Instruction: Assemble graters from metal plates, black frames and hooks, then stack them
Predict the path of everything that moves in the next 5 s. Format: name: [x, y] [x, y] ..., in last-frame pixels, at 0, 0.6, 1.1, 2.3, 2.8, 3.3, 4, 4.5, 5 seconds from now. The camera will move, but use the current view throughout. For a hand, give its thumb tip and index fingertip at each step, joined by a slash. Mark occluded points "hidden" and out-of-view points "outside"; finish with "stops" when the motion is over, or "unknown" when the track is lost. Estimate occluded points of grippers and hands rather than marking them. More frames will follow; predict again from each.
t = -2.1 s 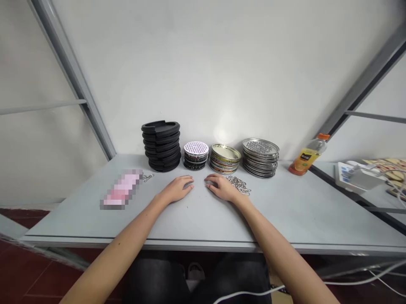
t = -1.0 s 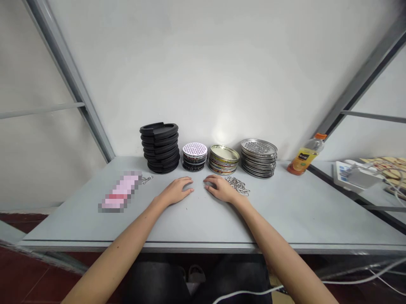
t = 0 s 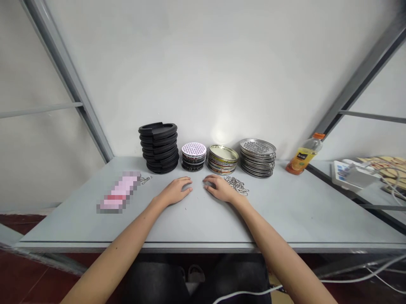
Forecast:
shiny gold metal plate: [223, 153] [223, 152] [222, 153] [193, 174] [193, 178] [200, 191] [199, 193] stops
left hand: [192, 189]/[194, 182] [192, 188]/[194, 182] [192, 189]/[194, 183] [178, 177]/[186, 175] [183, 182]/[188, 175] [180, 180]/[188, 171] [186, 184]/[187, 175] [183, 183]/[186, 178] [182, 175]/[185, 172]
right hand: [206, 186]/[202, 182] [225, 159]/[224, 157] [227, 157]/[224, 157] [206, 171]/[204, 173] [202, 182]/[202, 182] [205, 179]/[202, 179] [210, 177]/[206, 181] [210, 177]/[206, 180] [206, 179]/[204, 180]

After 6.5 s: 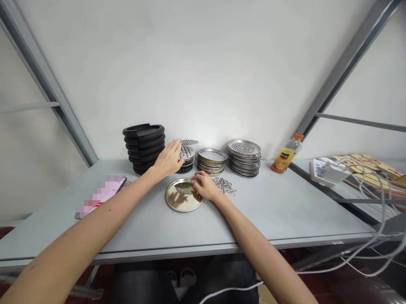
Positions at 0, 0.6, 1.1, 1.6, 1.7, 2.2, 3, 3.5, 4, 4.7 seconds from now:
pale pink perforated disc: [187, 143] [186, 140] [188, 172] [189, 180] [189, 181] [188, 187] [185, 193] stops
left hand: [185, 157]/[183, 142] [176, 154]/[181, 137] [180, 187]/[189, 175] [175, 175]/[178, 165] [177, 179]/[177, 165] [181, 211]/[179, 171] [180, 215]/[183, 179] [179, 215]/[183, 181] stops
right hand: [193, 182]/[191, 182] [200, 168]/[204, 158] [201, 168]/[196, 170] [201, 174]/[198, 167] [201, 176]/[197, 168] [197, 178]/[193, 173] [192, 179]/[188, 179] [192, 179]/[192, 188] [190, 182]/[189, 185] [194, 177]/[194, 186]

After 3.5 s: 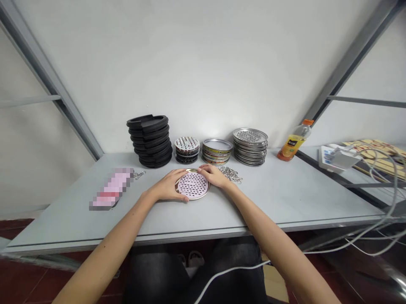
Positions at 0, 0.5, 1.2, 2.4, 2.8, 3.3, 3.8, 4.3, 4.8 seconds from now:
left hand: [187, 203]/[190, 171] [187, 202]/[189, 171] [188, 200]/[188, 172] [189, 196]/[186, 166] [187, 194]/[184, 167] [184, 179]/[182, 168] [188, 200]/[188, 170] [188, 192]/[187, 172] [188, 202]/[189, 173]
right hand: [198, 169]/[198, 178] [197, 171]/[195, 175] [200, 167]/[200, 176] [198, 171]/[199, 178] [202, 169]/[199, 171] [207, 174]/[199, 172] [206, 174]/[195, 168] [197, 175]/[196, 169] [196, 179]/[195, 172]

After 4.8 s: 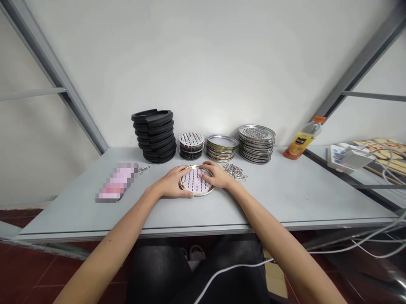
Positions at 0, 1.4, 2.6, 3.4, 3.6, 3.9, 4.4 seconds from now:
right hand: [200, 175]/[199, 168] [200, 175]/[199, 169] [199, 173]/[197, 170] [207, 159]/[199, 170] [208, 159]/[199, 171] [207, 160]/[199, 170] [204, 162]/[198, 170]

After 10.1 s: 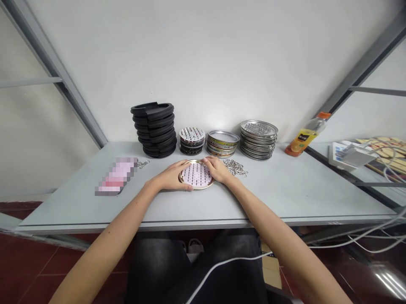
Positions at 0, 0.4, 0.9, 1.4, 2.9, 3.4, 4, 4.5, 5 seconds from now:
shiny gold metal plate: [196, 175] [196, 172] [197, 169] stops
pale pink perforated disc: [196, 175] [197, 172] [198, 169] [199, 167] [196, 169] stops
silver perforated grater plate: [259, 127] [259, 127] [259, 127] [259, 127] [254, 127] [234, 113] [203, 150] [203, 153] [201, 155]
right hand: [204, 159]/[200, 164] [206, 162]/[204, 162] [209, 161]/[205, 161] [209, 160]/[205, 158] [256, 126]/[254, 127] [250, 108]/[247, 111] [222, 139]/[216, 142] [221, 142]/[216, 144] [218, 144]/[210, 146]

